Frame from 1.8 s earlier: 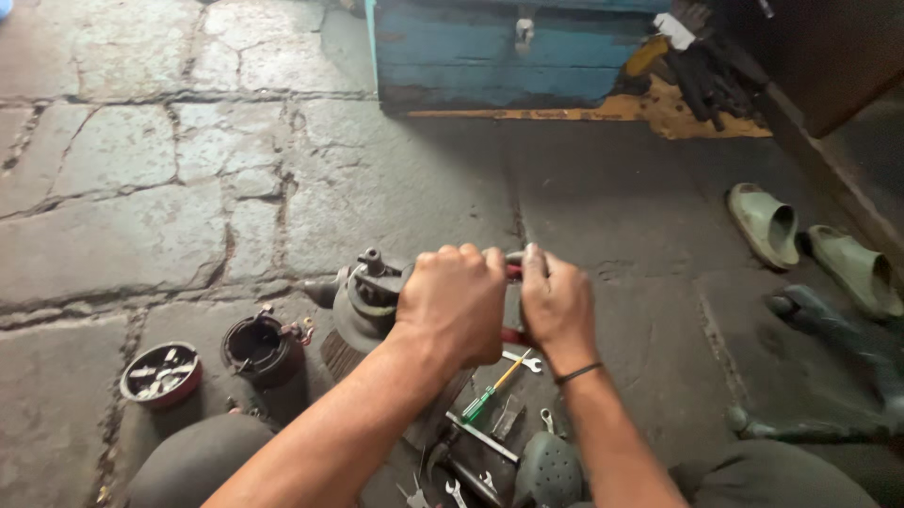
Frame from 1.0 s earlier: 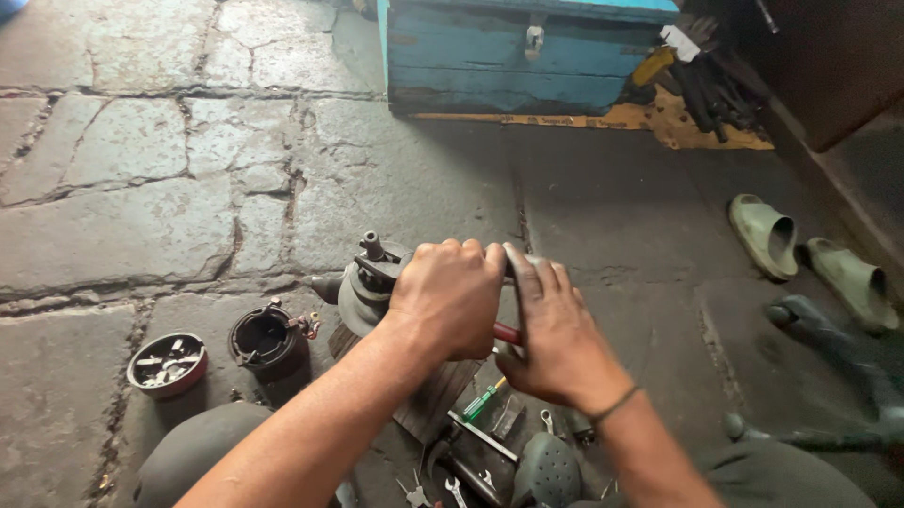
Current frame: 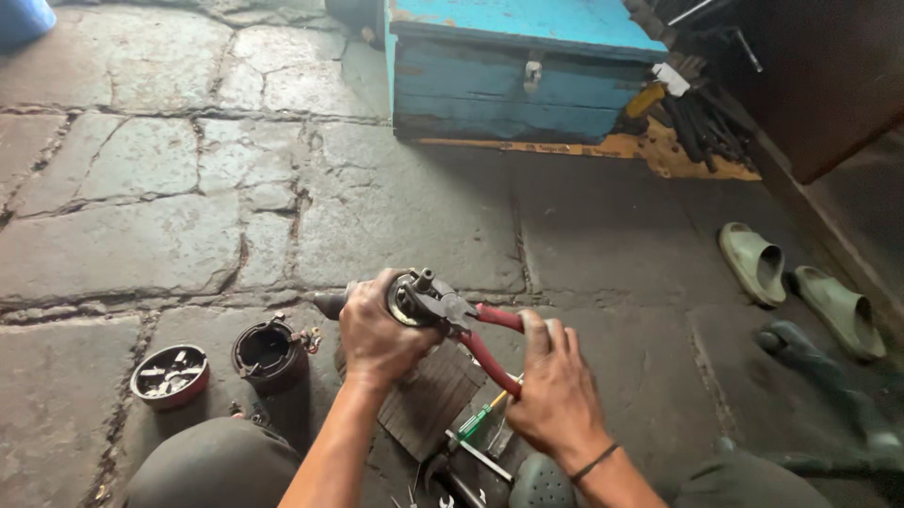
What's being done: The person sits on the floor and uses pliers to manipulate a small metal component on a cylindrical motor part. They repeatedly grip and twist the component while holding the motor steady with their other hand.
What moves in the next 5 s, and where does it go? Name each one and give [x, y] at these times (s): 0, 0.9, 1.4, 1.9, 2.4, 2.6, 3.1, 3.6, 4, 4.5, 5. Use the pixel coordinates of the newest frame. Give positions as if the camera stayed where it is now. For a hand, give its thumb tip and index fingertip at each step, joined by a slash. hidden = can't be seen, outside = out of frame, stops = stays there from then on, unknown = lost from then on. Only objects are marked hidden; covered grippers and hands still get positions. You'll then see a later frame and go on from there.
red-handled combination pliers: [469, 319] [465, 317] [468, 298] [457, 317] [471, 298] [462, 315] [475, 314] [471, 319] [465, 311] [472, 299] [521, 289]
left hand: [442, 315]/[411, 280] [446, 320]/[429, 287] [438, 319]/[419, 290] [433, 325]/[418, 292] [446, 325]/[428, 288] [442, 324]/[423, 295] [448, 333]/[421, 288] [446, 325]/[415, 281] [449, 318]/[422, 287] [448, 322]/[426, 297] [452, 323]/[430, 290]
right hand: [521, 384]/[526, 306] [501, 358]/[514, 289] [563, 345]/[527, 257] [504, 380]/[504, 295] [522, 308]/[535, 289] [517, 376]/[509, 294] [522, 374]/[516, 297] [514, 370]/[505, 291] [531, 359]/[511, 278] [557, 339]/[514, 252] [559, 352]/[553, 260]

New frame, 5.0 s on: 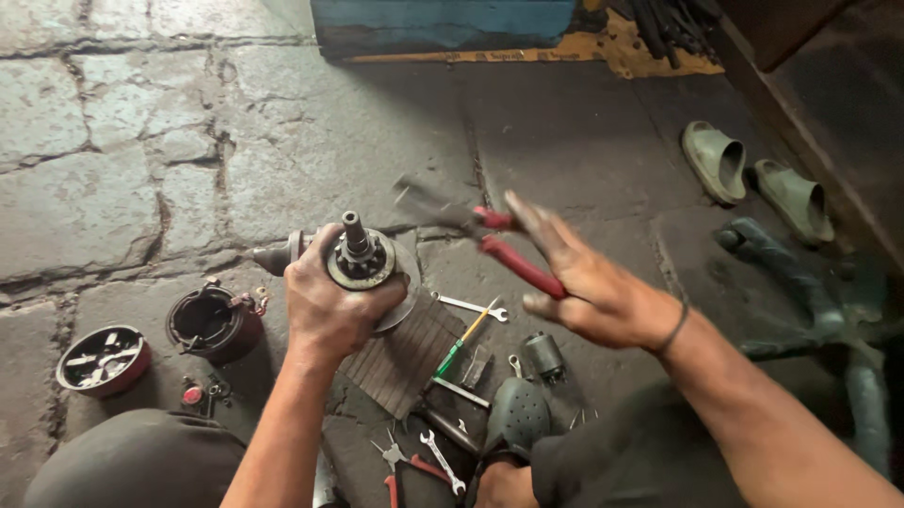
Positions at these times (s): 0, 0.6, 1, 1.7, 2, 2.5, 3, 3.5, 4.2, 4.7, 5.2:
red-handled combination pliers: [480, 230] [510, 427] [428, 446] [439, 389] [439, 352] [474, 372] [638, 123] [792, 198] [864, 338] [703, 224] [558, 149]
motor armature with pinion gear: [364, 265] [330, 265] [303, 269] [306, 262] [321, 263] [347, 273] [288, 256] [20, 481] outside [191, 193] [223, 109]
left hand: [403, 278]/[373, 242] [372, 272]/[338, 241] [350, 270]/[314, 243] [352, 266]/[309, 229] [368, 268]/[326, 231] [386, 281]/[350, 241] [333, 264]/[290, 220] [236, 438]/[145, 326] outside/[129, 439] [257, 237]/[180, 137] [264, 119]/[206, 82]
right hand: [529, 296]/[514, 192] [501, 395]/[514, 422] [420, 403]/[427, 429] [420, 358]/[404, 369] [405, 356]/[409, 360] [443, 363]/[442, 370] [592, 179]/[575, 173] [760, 299]/[664, 238] outside/[754, 350] [719, 359]/[595, 280] [532, 192]/[499, 199]

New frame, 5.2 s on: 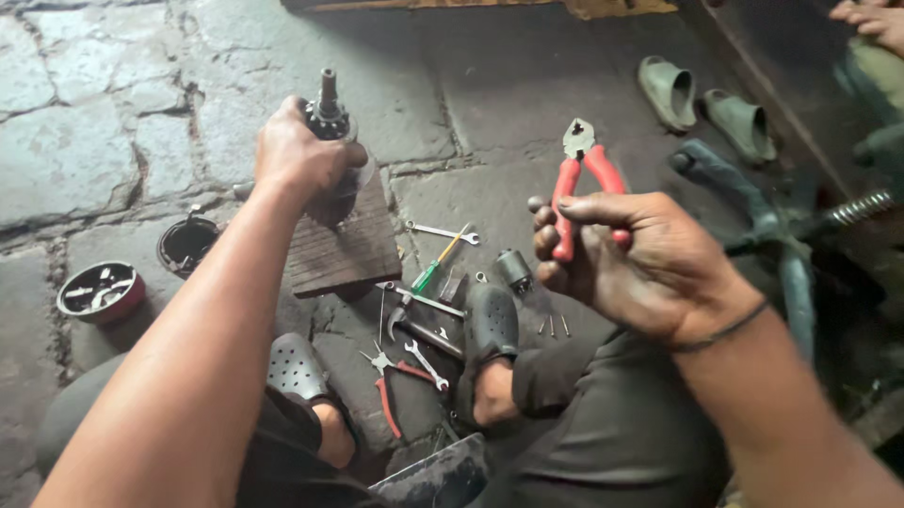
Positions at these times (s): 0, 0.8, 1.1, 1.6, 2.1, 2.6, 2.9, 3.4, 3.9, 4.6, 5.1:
red-handled combination pliers: [585, 169] [492, 292] [485, 269] [482, 244] [478, 243] [491, 233] [494, 237] stops
motor armature with pinion gear: [331, 148] [395, 278] [405, 271] [414, 267] [396, 267] [394, 266] [398, 263] [402, 265] stops
left hand: [360, 155]/[321, 129] [415, 288]/[384, 247] [426, 284]/[404, 242] [434, 289]/[412, 254] [434, 276]/[401, 240] [432, 272]/[375, 225] [435, 269]/[382, 235] [438, 276]/[388, 221] [441, 276]/[392, 228] [436, 279]/[378, 244] [435, 280]/[372, 253]
right hand: [564, 201]/[539, 208] [476, 310]/[480, 322] [479, 303]/[493, 288] [490, 277]/[496, 217] [502, 258]/[490, 210] [501, 253]/[503, 204] [507, 258]/[505, 207] [510, 255]/[506, 211] [505, 262]/[503, 215] [505, 265]/[503, 218] [503, 272]/[505, 222]

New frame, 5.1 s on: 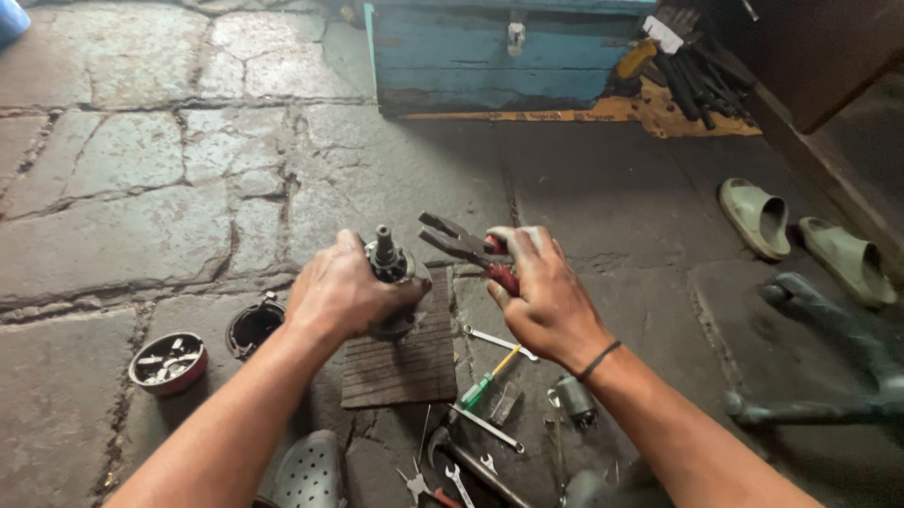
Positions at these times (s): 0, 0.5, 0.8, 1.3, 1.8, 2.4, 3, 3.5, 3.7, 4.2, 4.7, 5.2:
red-handled combination pliers: [484, 255] [482, 258] [476, 264] [456, 272] [457, 268] [452, 266] [438, 278] [425, 286] [436, 273] [441, 275] [435, 282] [434, 279]
left hand: [421, 293]/[356, 265] [419, 291]/[359, 268] [421, 291]/[360, 258] [421, 295]/[362, 259] [422, 297]/[363, 262] [424, 299]/[365, 260] [412, 293]/[341, 224] [400, 289]/[359, 243] [399, 291]/[370, 236] [397, 294]/[375, 218] [422, 250]/[394, 229] [418, 237]/[404, 238]
right hand: [491, 285]/[493, 234] [490, 288]/[488, 238] [490, 289]/[484, 243] [489, 293]/[471, 244] [486, 287]/[473, 241] [463, 274]/[471, 243] [440, 299]/[463, 264] [436, 338]/[449, 271] [458, 314]/[459, 263] [444, 296]/[457, 257] [437, 309]/[453, 261] [444, 356]/[462, 250]

